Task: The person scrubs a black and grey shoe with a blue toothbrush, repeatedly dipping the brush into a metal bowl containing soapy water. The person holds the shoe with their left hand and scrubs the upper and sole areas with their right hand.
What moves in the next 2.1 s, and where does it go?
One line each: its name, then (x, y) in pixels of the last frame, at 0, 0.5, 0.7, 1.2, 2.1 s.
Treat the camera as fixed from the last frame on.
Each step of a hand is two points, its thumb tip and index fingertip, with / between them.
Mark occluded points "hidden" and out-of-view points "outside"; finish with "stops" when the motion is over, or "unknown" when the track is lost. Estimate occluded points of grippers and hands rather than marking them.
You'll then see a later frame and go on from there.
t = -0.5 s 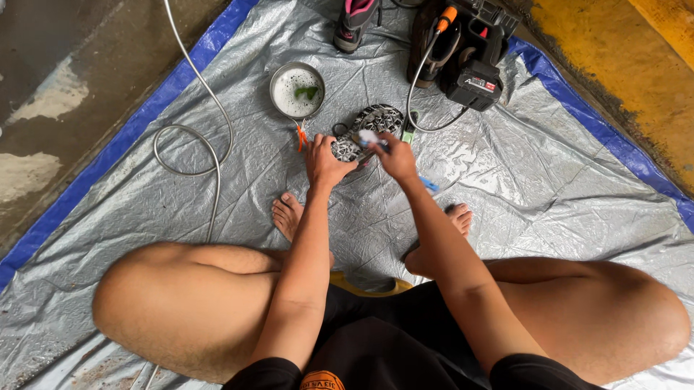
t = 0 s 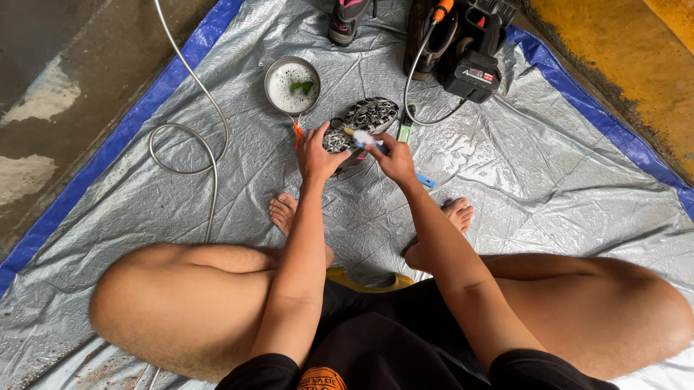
black and grey shoe: (360, 128) (359, 127) (364, 123) (367, 134) (353, 144)
blue toothbrush: (390, 156) (391, 153) (391, 150) (387, 170) (386, 153)
left hand: (347, 154)/(328, 124) (347, 153)/(322, 122) (356, 152)/(332, 120) (356, 142)/(342, 124) (341, 124)/(338, 122)
right hand: (365, 148)/(369, 139) (362, 146)/(365, 135) (362, 137)/(364, 130) (366, 144)/(375, 150) (360, 129)/(365, 120)

